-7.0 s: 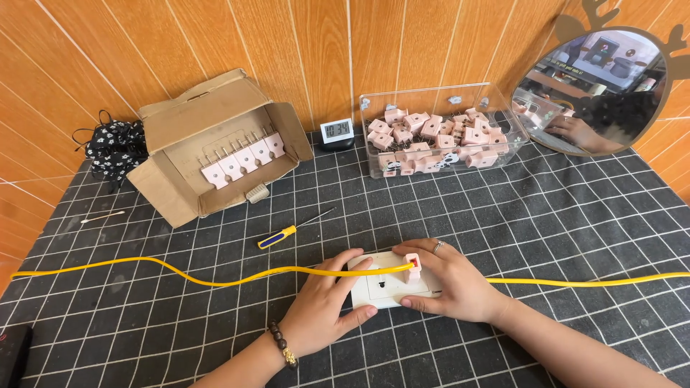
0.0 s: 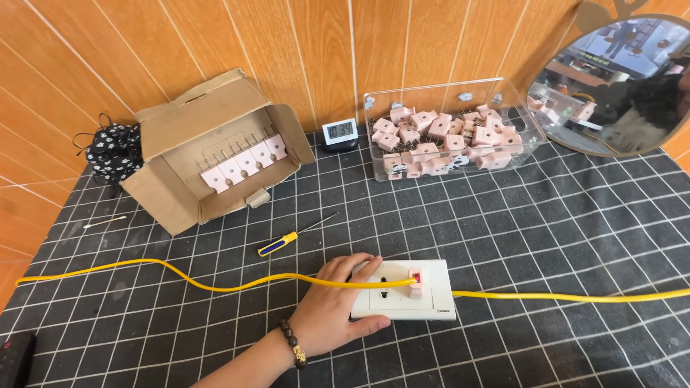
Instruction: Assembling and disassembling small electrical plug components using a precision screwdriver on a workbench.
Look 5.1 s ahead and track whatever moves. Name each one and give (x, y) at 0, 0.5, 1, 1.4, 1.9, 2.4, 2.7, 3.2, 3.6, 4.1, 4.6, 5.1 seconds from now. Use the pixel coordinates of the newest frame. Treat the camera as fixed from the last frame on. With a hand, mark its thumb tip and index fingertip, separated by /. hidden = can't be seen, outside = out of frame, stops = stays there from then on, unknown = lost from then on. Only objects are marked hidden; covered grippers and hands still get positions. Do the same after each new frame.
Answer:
white socket box: (403, 291) (404, 290) (403, 290) (400, 294) (394, 294) (413, 262) (535, 215) (549, 218) stops
pink plug housing: (415, 283) (415, 283) (415, 283) (415, 283) (412, 280) (373, 322) (359, 275) (370, 275) (410, 280) (426, 299) (421, 259) (418, 261)
yellow and blue screwdriver: (289, 238) (289, 238) (289, 238) (289, 238) (289, 238) (289, 238) (289, 238) (289, 238) (289, 238) (289, 242) (354, 279) (344, 278)
yellow plug cable: (211, 289) (211, 289) (211, 289) (211, 289) (211, 289) (178, 311) (174, 280) (180, 267) (202, 290) (196, 320) (214, 283) (219, 284)
left hand: (388, 320)/(381, 260) (388, 319)/(380, 259) (387, 319)/(379, 258) (387, 322)/(377, 258) (385, 320)/(372, 279) (381, 354)/(397, 332) (376, 316)/(369, 269) (378, 322)/(372, 267) (405, 364)/(406, 304) (281, 262)/(291, 233) (351, 289)/(359, 271) (339, 280)/(354, 270)

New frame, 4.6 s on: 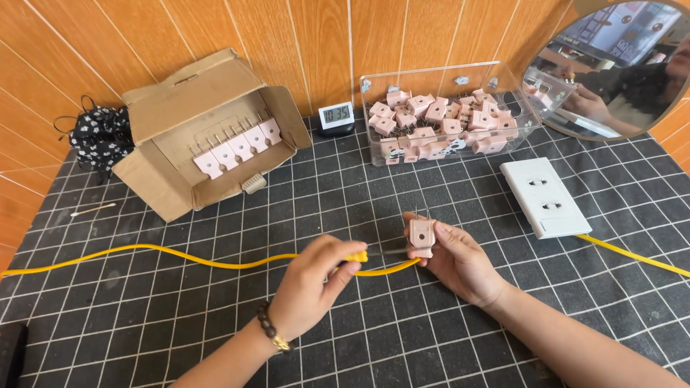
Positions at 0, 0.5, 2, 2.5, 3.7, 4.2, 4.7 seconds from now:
left hand: (355, 266)/(363, 248) (343, 257)/(358, 247) (335, 256)/(349, 255) (352, 268)/(353, 253) (353, 270)/(353, 248) (348, 264)/(355, 249) (344, 259)/(351, 250)
right hand: (436, 225)/(404, 221) (432, 228)/(405, 230) (415, 249)/(407, 231) (416, 246)/(409, 229) stops

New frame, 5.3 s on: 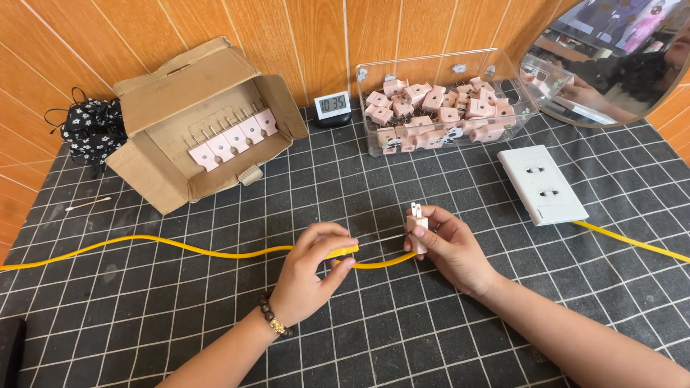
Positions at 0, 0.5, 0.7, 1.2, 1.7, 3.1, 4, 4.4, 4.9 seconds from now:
pink plug housing: (417, 233) (423, 229) (429, 230) (429, 241) (425, 243) (456, 201) stops
yellow and blue screwdriver: (348, 250) (344, 249) (344, 247) (343, 254) (357, 284) (340, 258) (350, 251) stops
yellow plug cable: (211, 253) (212, 251) (213, 251) (214, 267) (214, 256) (219, 255) (220, 255) (219, 255) (215, 253)
left hand: (350, 260)/(356, 245) (334, 247)/(343, 238) (347, 253)/(347, 242) (348, 255)/(352, 240) (363, 282)/(361, 273) (355, 268)/(341, 252) (344, 257)/(356, 238) (353, 265)/(359, 247) (355, 260)/(359, 242)
right hand: (417, 230)/(409, 216) (428, 219)/(417, 215) (429, 212)/(423, 219) (416, 230)/(411, 234) (418, 228)/(399, 219) (427, 225)/(429, 220) (422, 232)/(417, 229) (424, 234)/(418, 229) (425, 227)/(419, 224)

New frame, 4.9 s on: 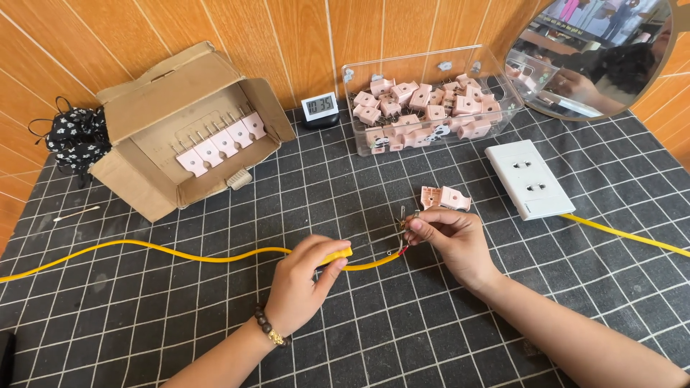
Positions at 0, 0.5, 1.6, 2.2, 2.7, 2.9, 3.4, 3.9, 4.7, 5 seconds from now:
yellow and blue screwdriver: (342, 253) (350, 284) (332, 250) (335, 251) (340, 257) (335, 258) (334, 247) (345, 310) (353, 324) (345, 313)
yellow plug cable: (203, 259) (204, 260) (204, 265) (207, 265) (205, 263) (202, 262) (199, 262) (200, 264) (139, 220) (139, 220)
metal plug prong: (403, 218) (400, 224) (375, 226) stops
metal plug prong: (414, 218) (412, 226) (412, 221) (407, 227) (411, 223) (403, 226) (409, 225) (410, 229) (379, 274) (373, 281)
left hand: (344, 261)/(348, 243) (353, 283)/(346, 277) (336, 255)/(336, 238) (332, 255)/(342, 235) (338, 262)/(351, 252) (323, 255)/(335, 248) (327, 253)/(330, 229) (365, 285)/(354, 274) (370, 285)/(381, 270) (360, 282)/(361, 272)
right hand: (414, 225)/(408, 223) (409, 238)/(408, 233) (415, 225)/(408, 220) (407, 234)/(404, 231) (410, 231)/(408, 228) (407, 238)/(403, 232) (412, 229)/(409, 224) (412, 232)/(411, 231) (381, 291)/(375, 284) (402, 259)/(395, 229)

